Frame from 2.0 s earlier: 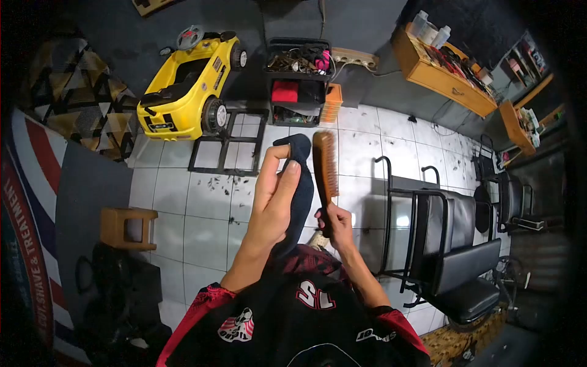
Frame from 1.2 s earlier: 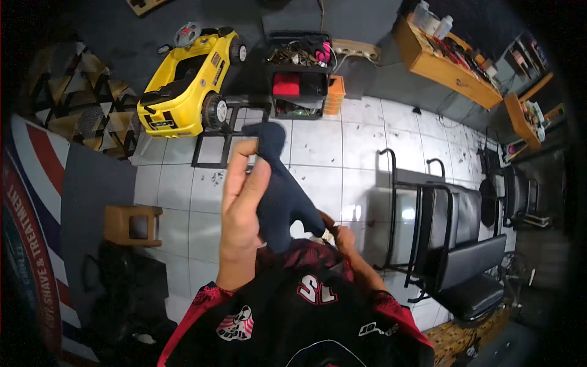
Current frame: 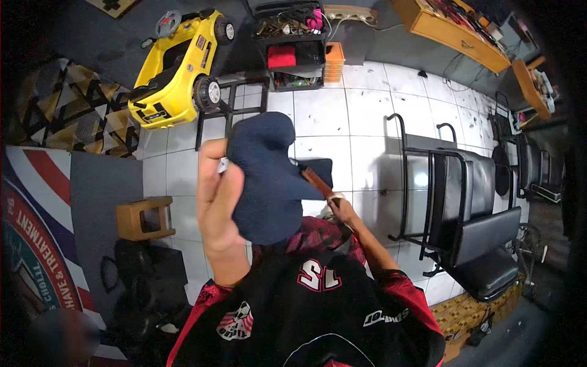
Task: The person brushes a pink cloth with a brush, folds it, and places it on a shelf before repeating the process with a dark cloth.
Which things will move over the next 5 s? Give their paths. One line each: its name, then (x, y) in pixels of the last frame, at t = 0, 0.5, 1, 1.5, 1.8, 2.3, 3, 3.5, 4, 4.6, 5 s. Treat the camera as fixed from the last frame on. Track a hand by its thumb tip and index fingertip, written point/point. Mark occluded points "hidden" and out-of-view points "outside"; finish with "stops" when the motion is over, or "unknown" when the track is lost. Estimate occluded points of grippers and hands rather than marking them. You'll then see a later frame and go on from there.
dark navy cloth: (268, 179) (248, 182) (245, 185) (247, 206) (252, 175) (280, 147) (272, 188) (234, 202) (265, 180) (230, 186) (243, 175)
wooden brush: (319, 185) (328, 174) (311, 156) (320, 204) (337, 196) (318, 166) (328, 159) (329, 207) (321, 162) (338, 187) (301, 145)
left hand: (233, 171)/(238, 143) (178, 215)/(185, 156) (185, 200)/(174, 140) (197, 206)/(193, 170) (185, 186)/(190, 163) (251, 138)/(252, 105) (241, 135)/(247, 123) (190, 137)/(197, 118) (239, 130)/(252, 117) (190, 133)/(200, 115) (204, 118)/(215, 104)
right hand: (329, 202)/(331, 204) (337, 191)/(332, 198) (323, 188)/(320, 188) (333, 208)/(337, 211) (343, 200)/(349, 201) (325, 183)/(300, 169) (338, 172)/(322, 180) (329, 210)/(334, 203) (317, 187)/(317, 164) (333, 191)/(338, 192) (303, 173)/(306, 151)

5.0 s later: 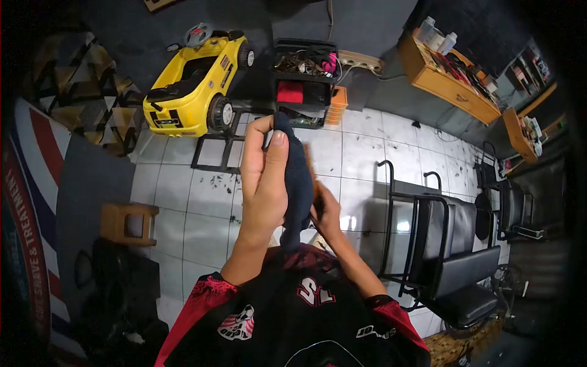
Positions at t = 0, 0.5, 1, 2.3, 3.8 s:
dark navy cloth: (296, 183) (293, 184) (286, 174) (312, 173) (303, 198)
wooden brush: (312, 176) (315, 186) (324, 244) (351, 156) (327, 201)
left hand: (276, 132)/(284, 124) (271, 135)/(279, 130) (249, 117)/(256, 108) (307, 130)/(294, 100) (297, 176)/(267, 144)
right hand: (309, 201)/(316, 182) (322, 212)/(325, 190) (328, 237)/(321, 229) (340, 189)/(347, 169) (323, 215)/(323, 207)

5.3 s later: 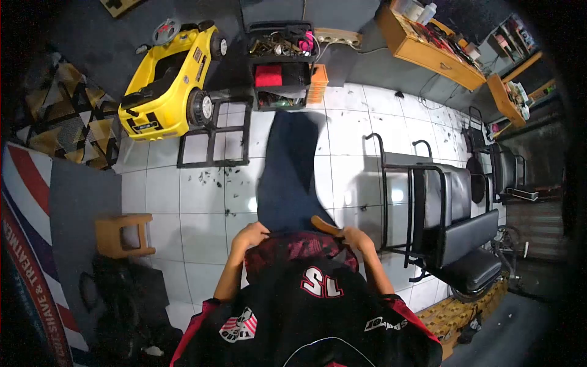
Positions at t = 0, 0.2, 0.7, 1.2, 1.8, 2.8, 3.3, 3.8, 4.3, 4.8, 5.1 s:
dark navy cloth: (289, 174) (300, 208) (306, 190) (332, 170) (304, 224) (324, 196) (337, 207) (350, 197) (354, 199) (353, 202) (330, 198)
wooden brush: (328, 227) (348, 160) (332, 222) (428, 193) (358, 199) (333, 226) (369, 236) (379, 237) (414, 225) (394, 223) (382, 210)
left hand: (265, 237)/(269, 234) (257, 182)/(263, 179) (263, 236)/(272, 231) (263, 188)/(276, 161) (272, 196)/(278, 189) (315, 215)/(315, 200) (316, 221)/(314, 210) (328, 209)/(334, 202) (274, 206)/(279, 199) (295, 203)/(296, 199) (303, 190)/(307, 189)
right hand: (343, 235)/(337, 231) (354, 194)/(346, 187) (342, 234)/(342, 234) (392, 194)/(390, 175) (340, 220)/(339, 213) (314, 225)/(321, 207) (356, 222)/(365, 216) (354, 235)/(360, 201) (405, 203)/(410, 198) (401, 196)/(399, 203) (372, 196)/(378, 193)

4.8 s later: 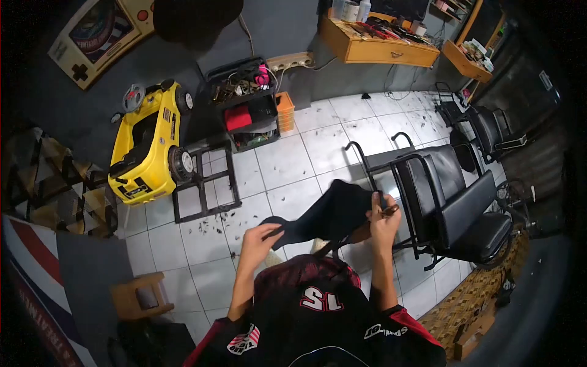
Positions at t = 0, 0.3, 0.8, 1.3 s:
dark navy cloth: (330, 216) (309, 218) (294, 207) (294, 213)
wooden brush: (374, 223) (360, 214) (392, 194) (318, 221)
left hand: (279, 231)/(280, 227) (282, 217)/(286, 215) (206, 219)/(209, 215) (288, 212)/(286, 202)
right hand: (374, 196)/(374, 203) (346, 205)/(352, 201) (387, 182)/(389, 181) (299, 207)/(302, 202)

